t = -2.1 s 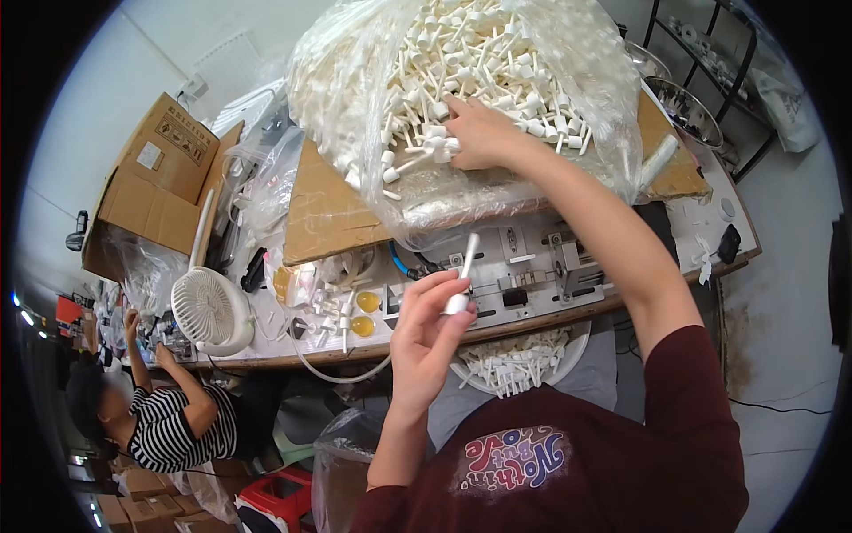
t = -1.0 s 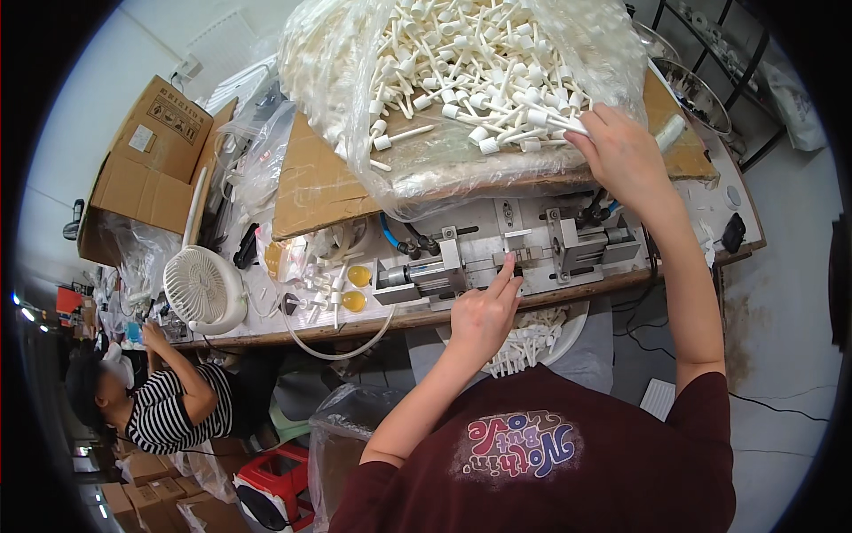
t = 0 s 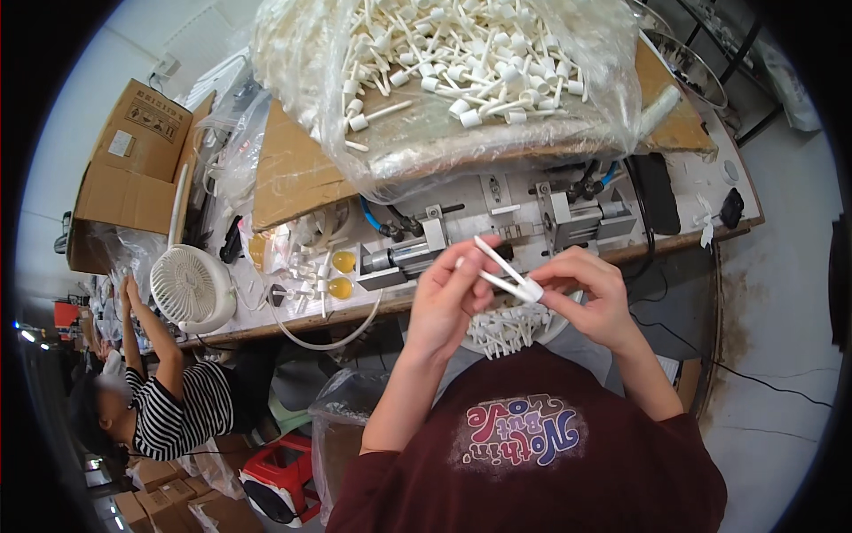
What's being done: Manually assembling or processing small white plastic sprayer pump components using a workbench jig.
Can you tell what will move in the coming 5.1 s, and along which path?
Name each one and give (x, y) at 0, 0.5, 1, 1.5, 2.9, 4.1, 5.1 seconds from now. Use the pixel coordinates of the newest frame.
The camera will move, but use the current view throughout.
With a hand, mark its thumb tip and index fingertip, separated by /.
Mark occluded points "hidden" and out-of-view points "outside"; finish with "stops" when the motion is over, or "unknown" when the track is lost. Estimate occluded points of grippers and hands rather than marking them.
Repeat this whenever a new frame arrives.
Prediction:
white plastic pump stem: (506, 266) (516, 260) (499, 239) (495, 231) hidden hidden hidden
white plastic pump stem: (490, 278) (470, 250) (457, 261) (471, 251) (498, 277) hidden hidden
white plastic pump stem: hidden hidden hidden hidden (527, 88) (520, 219) (496, 234)
white plastic pump stem: hidden hidden hidden hidden (522, 50) (579, 251) (544, 223)
white plastic pump stem: hidden hidden hidden hidden (583, 49) (619, 218) (586, 238)
left hand: (470, 251)/(490, 236) (435, 258)/(451, 228) (473, 302)/(459, 264) (480, 291)/(472, 257) (505, 204)/(474, 157) (508, 281)/(505, 260) (504, 280)/(504, 261)
right hand: (542, 299)/(533, 280) (527, 291)/(522, 270) (515, 292)/(509, 272) (511, 282)/(507, 267) (567, 42)/(557, 37) (604, 212)/(597, 210) (550, 227)/(556, 216)

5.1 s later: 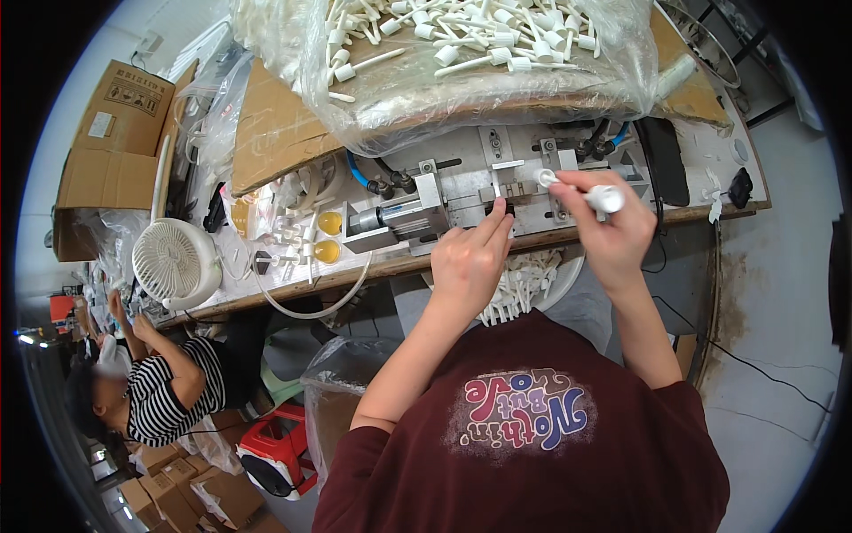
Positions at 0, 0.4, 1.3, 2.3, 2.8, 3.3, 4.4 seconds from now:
white plastic pump stem: (552, 180) (541, 238) (498, 190) hidden hidden hidden hidden
white plastic pump stem: (599, 199) (588, 192) (550, 213) (500, 209) hidden hidden hidden
white plastic pump stem: hidden hidden hidden (491, 82) (499, 200) (496, 188) hidden
left hand: (504, 241)/(505, 220) (532, 268)/(535, 238) (510, 243)/(507, 215) (506, 92)/(484, 73) (504, 250)/(505, 228) (505, 241)/(506, 221) (466, 199)/(468, 164)
right hand: (558, 185)/(566, 172) (562, 195)/(557, 196) (555, 247)/(556, 220) (512, 197)/(516, 178) (548, 48)/(532, 38) (541, 53)/(544, 44) (552, 221)/(536, 218)

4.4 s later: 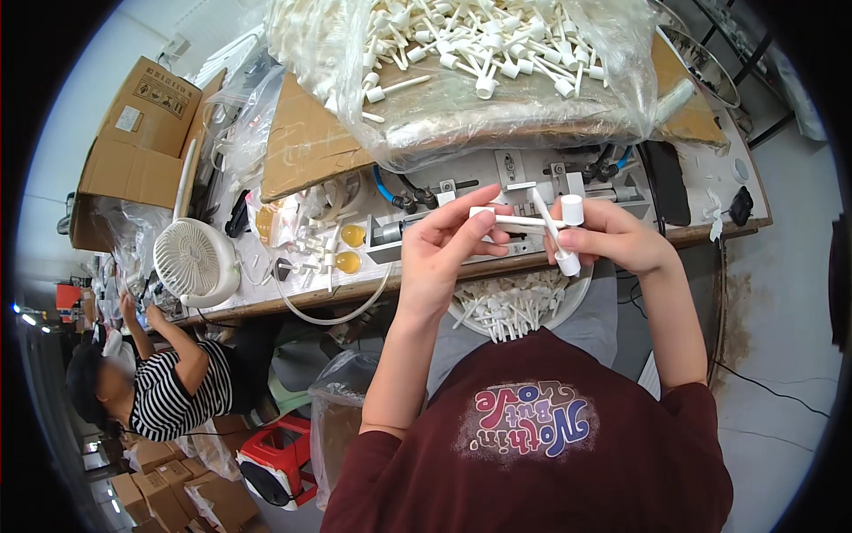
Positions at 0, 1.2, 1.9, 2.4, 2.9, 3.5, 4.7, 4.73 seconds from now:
white plastic pump stem: (555, 236) (550, 247) (561, 229) (561, 230) (573, 215) (559, 238) (512, 239) (512, 239)
white plastic pump stem: (571, 213) (567, 242) (580, 256) (549, 264) (515, 230) (510, 212) hidden hidden
left hand: (482, 215)/(485, 185) (546, 281)/(547, 261) (513, 257)/(517, 238) (546, 287)/(542, 261) (516, 266)/(519, 243) (516, 257)/(519, 238) (536, 327)/(535, 290) (538, 326)/(539, 290)
right hand: (559, 237)/(545, 234) (553, 253)/(545, 247) (568, 263)/(560, 245) (563, 263)/(559, 240) (553, 243)/(560, 208) (550, 277)/(562, 249) (509, 146)/(508, 123) (514, 127)/(505, 103)

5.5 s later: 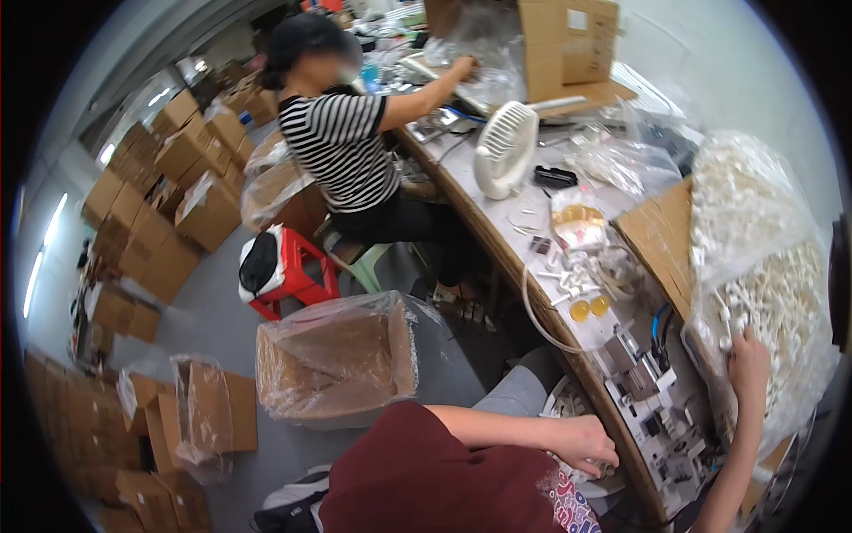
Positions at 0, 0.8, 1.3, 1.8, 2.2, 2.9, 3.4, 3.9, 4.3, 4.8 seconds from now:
white plastic pump stem: hidden (721, 399) (659, 428) (664, 412) (667, 420) hidden hidden hidden hidden hidden
white plastic pump stem: hidden (716, 392) (698, 441) (680, 457) (659, 460) (659, 411) hidden hidden hidden hidden
white plastic pump stem: hidden (740, 377) (715, 425) (697, 443) (677, 441) (677, 455) (648, 451) (659, 412) (666, 418) hidden
white plastic pump stem: hidden (764, 398) (732, 451) (714, 470) (698, 463) (699, 471) (696, 462) (697, 483) (668, 455) (659, 409)
left hand: (593, 477)/(613, 463) (661, 424)/(686, 385) (632, 447)/(652, 435) (628, 437)/(644, 430) (636, 468)/(662, 450) (629, 438)/(645, 429) (630, 454)/(651, 442) (630, 434)/(644, 429) (658, 428)/(666, 415) (718, 313)/(725, 308)
right hand: (739, 354)/(739, 348) (748, 394)/(739, 387) (720, 444)/(714, 432) (701, 462)/(695, 451) (686, 460)/(678, 451) (687, 469)/(677, 459) (681, 457)/(675, 448) (697, 479)/(705, 454) (645, 469)/(664, 461) (631, 436)/(641, 430)

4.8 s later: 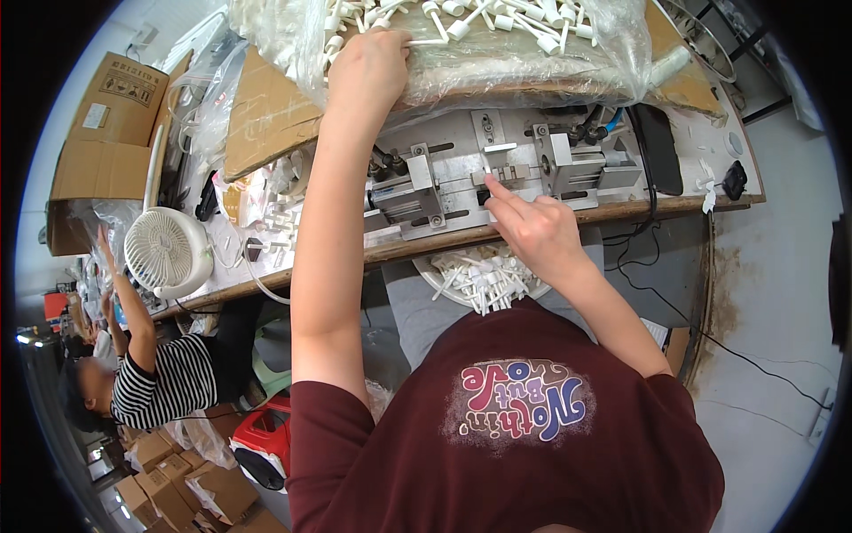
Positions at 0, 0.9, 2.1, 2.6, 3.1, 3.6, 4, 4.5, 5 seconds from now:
white plastic pump stem: (410, 43) (486, 192) (487, 171) (490, 169) hidden hidden hidden hidden hidden
white plastic pump stem: hidden hidden hidden hidden (498, 207) (487, 205) (489, 174) hidden hidden
white plastic pump stem: hidden hidden hidden hidden hidden (543, 158) (542, 156) (501, 156) (488, 178)
white plastic pump stem: hidden hidden hidden outside (520, 137) (575, 118) hidden hidden hidden
white plastic pump stem: hidden hidden hidden outside (527, 158) (574, 139) (587, 168) (548, 183) (580, 187)
left hand: (400, 45)/(400, 32) (491, 227)/(492, 198) (496, 226)/(498, 206) (504, 231)/(502, 208) (504, 206)/(503, 168) (505, 246)/(500, 212) (496, 225)/(498, 204) (526, 211)/(521, 177) (503, 228)/(499, 210)
right hand: (503, 220)/(499, 208) (500, 17)/outside (524, 26)/(515, 9) outside (515, 153)/(505, 151) (566, 133)/(556, 124) (566, 163)/(562, 147) (528, 177)/(520, 165) (561, 183)/(556, 164)

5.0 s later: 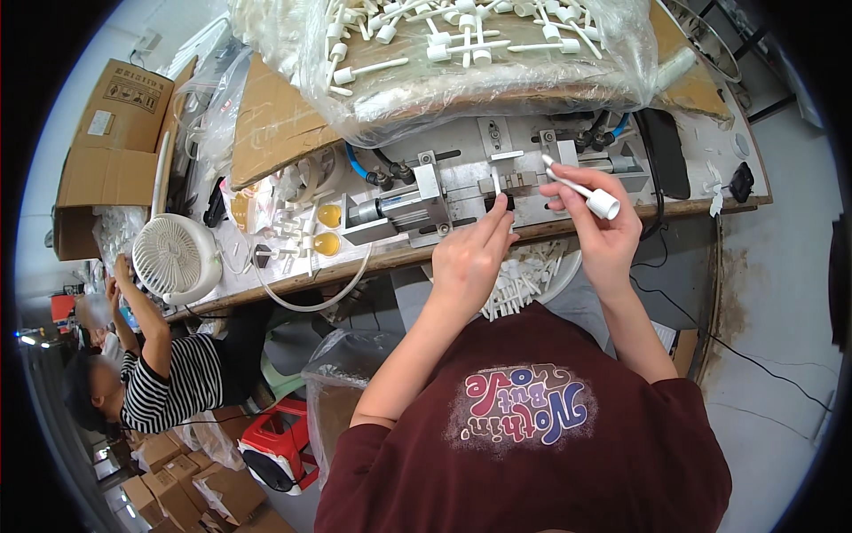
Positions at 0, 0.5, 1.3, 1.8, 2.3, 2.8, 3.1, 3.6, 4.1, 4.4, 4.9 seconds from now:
white plastic pump stem: hidden (526, 231) (496, 178) (500, 221) hidden hidden hidden hidden hidden hidden hidden
white plastic pump stem: (588, 195) (571, 207) (558, 198) (508, 193) (496, 179) hidden hidden hidden hidden hidden hidden
white plastic pump stem: (461, 49) (461, 49) (461, 49) (461, 49) (439, 60) (499, 210) (497, 181) (501, 197) hidden hidden hidden
white plastic pump stem: hidden hidden hidden hidden hidden hidden (471, 51) (527, 168) (510, 218) (497, 182) (500, 199)
white plastic pump stem: hidden hidden hidden hidden hidden hidden hidden (553, 115) (552, 185) (570, 176) (544, 231)
white plastic pump stem: hidden hidden hidden hidden hidden hidden hidden (555, 176) (562, 228) (602, 203) (577, 214)
left hand: (511, 235)/(508, 217) (525, 250)/(521, 219) (507, 233)/(507, 210) (448, 98)/(438, 71) (458, 61)/(451, 52) (503, 242)/(502, 214) (504, 234)/(508, 212) (508, 230)/(503, 207) (516, 253)/(514, 224) (507, 236)/(508, 215) (538, 270)/(533, 232)
right hand: (569, 191)/(564, 171) (556, 231)/(551, 209) (543, 229)/(551, 204) (529, 242)/(523, 226) (510, 226)/(508, 214) (484, 39)/(471, 24) (494, 41)/(484, 32) (549, 154)/(533, 132) (552, 212)/(542, 188) (570, 189)/(571, 175) (572, 193)/(551, 192)

